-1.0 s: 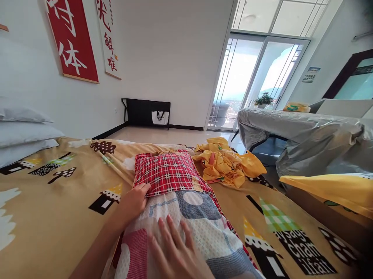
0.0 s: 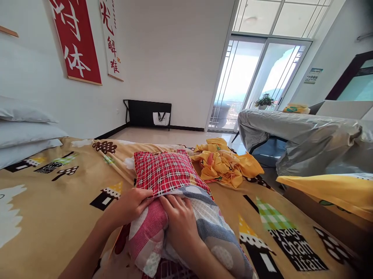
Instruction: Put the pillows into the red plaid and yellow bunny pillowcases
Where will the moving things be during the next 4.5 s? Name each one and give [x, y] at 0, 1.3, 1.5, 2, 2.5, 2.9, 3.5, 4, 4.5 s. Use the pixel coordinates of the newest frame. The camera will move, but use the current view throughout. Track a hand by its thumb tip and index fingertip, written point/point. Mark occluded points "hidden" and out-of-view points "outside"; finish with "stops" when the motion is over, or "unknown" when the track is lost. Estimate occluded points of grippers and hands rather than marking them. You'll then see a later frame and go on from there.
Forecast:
patterned pink, blue and white pillow: [195, 217] [167, 227] [165, 223] [198, 221] [203, 226] [168, 224] [194, 224] [178, 218] [200, 219]
red plaid pillowcase: [166, 174] [165, 174] [169, 172] [167, 173] [169, 174] [174, 173] [169, 174] [168, 177] [168, 179]
left hand: [155, 197]/[151, 206] [134, 196]/[133, 200] [151, 187]/[158, 178] [193, 185]/[197, 187] [191, 195]/[195, 198] [145, 191]/[149, 189] [147, 194]/[148, 197] [154, 200]/[152, 207] [162, 206]/[158, 217]
right hand: [165, 213]/[157, 200] [188, 252]/[172, 203] [177, 235]/[168, 206] [170, 218]/[166, 208] [175, 212]/[170, 201] [178, 220]/[175, 199] [159, 221]/[156, 219] [185, 195]/[180, 195] [169, 207]/[167, 213]

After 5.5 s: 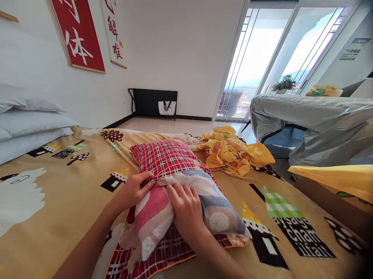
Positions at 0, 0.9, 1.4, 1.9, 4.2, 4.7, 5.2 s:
patterned pink, blue and white pillow: [169, 205] [178, 186] [170, 205] [192, 208] [170, 212] [200, 213] [201, 218]
red plaid pillowcase: [169, 161] hidden hidden [166, 166] [171, 163] [172, 165] [177, 171]
right hand: [173, 198]/[166, 187] [191, 191]/[181, 172] [178, 206]/[166, 189] [157, 223]/[152, 207] [178, 212]/[182, 191] [172, 211]/[169, 192] [171, 212]/[164, 201]

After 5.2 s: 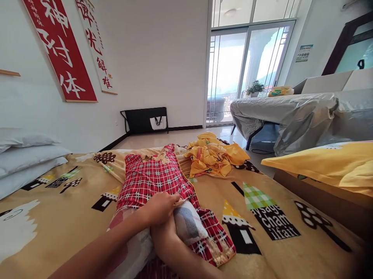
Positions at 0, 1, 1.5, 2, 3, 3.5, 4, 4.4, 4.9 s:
patterned pink, blue and white pillow: [184, 222] [143, 214] [154, 209] [155, 208] [145, 229] [164, 224] [183, 220] [158, 223] [146, 239]
red plaid pillowcase: [154, 180] [150, 174] [147, 173] [148, 175] [148, 176] [150, 182] [155, 178] [155, 174] [153, 180]
left hand: [177, 205]/[177, 208] [127, 189]/[129, 193] [134, 191]/[130, 202] [135, 198]/[135, 206] [155, 196]/[160, 194] [180, 206]/[185, 207] [177, 196]/[175, 199] [173, 192]/[170, 197] [182, 198]/[184, 200]
right hand: [155, 220]/[149, 211] [144, 210]/[141, 202] [157, 197]/[152, 187] [161, 198]/[158, 198] [154, 216]/[155, 202] unknown

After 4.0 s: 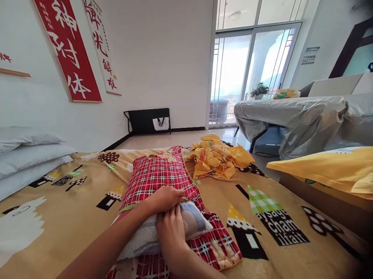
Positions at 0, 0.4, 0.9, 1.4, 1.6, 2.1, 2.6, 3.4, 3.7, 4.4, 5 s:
patterned pink, blue and white pillow: [188, 221] [163, 224] [151, 239] [151, 236] [157, 226] [173, 219] [191, 212] [165, 226] [165, 226] [161, 231] [165, 208]
red plaid pillowcase: [160, 178] [161, 175] [158, 180] [160, 181] [165, 180] [161, 179] [161, 180] [159, 182] [159, 184] [157, 188] [160, 177]
left hand: [182, 197]/[180, 200] [178, 193]/[175, 198] [187, 199]/[189, 201] [179, 204]/[181, 206] [148, 201]/[148, 201] [133, 199]/[133, 204] [147, 210]/[146, 217] [146, 211]/[146, 214] [142, 213]/[147, 213] [123, 238]/[131, 235] [132, 198]/[135, 199]
right hand: [160, 221]/[160, 209] [192, 219]/[186, 215] [163, 225]/[165, 213] [166, 218]/[169, 214] [179, 226]/[177, 210] [139, 230]/[136, 222] [160, 205]/[155, 200] [175, 201]/[171, 199] [180, 196]/[178, 196] [189, 204]/[184, 204] [189, 191]/[186, 188]

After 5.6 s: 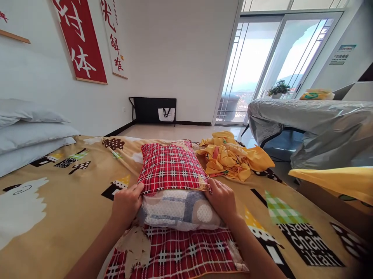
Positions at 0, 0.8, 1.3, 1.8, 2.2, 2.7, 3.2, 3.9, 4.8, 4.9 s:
patterned pink, blue and white pillow: [178, 208] [183, 208] [157, 205] [160, 205] [162, 205] [188, 207] [176, 209] [173, 209] [177, 197] [178, 184]
red plaid pillowcase: [173, 172] [171, 171] [170, 169] [174, 172] [172, 171] [174, 171] [175, 173] [172, 174] [172, 170] [172, 163]
left hand: [138, 194]/[141, 193] [170, 201]/[177, 196] [196, 187]/[198, 187] [203, 196]/[204, 198] [198, 191]/[199, 190] [185, 193]/[188, 191] [146, 198]/[146, 203] [139, 200]/[137, 204] [166, 233]/[178, 219] [167, 219]/[182, 204]
right hand: [209, 188]/[206, 186] [185, 220]/[185, 199] [176, 223]/[176, 194] unknown

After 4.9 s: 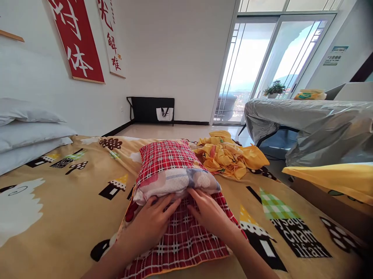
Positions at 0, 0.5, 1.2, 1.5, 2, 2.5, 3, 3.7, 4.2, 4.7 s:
patterned pink, blue and white pillow: [175, 182] [174, 177] [174, 180] [173, 183] [170, 189] [171, 187] [173, 186] [173, 191] [173, 195] [168, 195]
red plaid pillowcase: [169, 161] [168, 157] [168, 157] [167, 160] [169, 169] [173, 201] [173, 198] [176, 203] stops
left hand: [164, 217]/[178, 202] [155, 203]/[173, 192] [163, 206]/[173, 196] [158, 213]/[160, 214] [143, 214]/[142, 219] [149, 195]/[143, 205] [146, 199]/[136, 210] [150, 220]/[135, 225] [138, 207]/[132, 213] [141, 200]/[143, 187]
right hand: [192, 204]/[186, 194] [183, 207]/[180, 198] [179, 213]/[180, 208] [187, 215]/[193, 218] [201, 198]/[203, 191] [200, 194]/[203, 198] [200, 190]/[206, 195] [204, 194]/[204, 198] [211, 195]/[205, 196] [216, 192]/[207, 178]

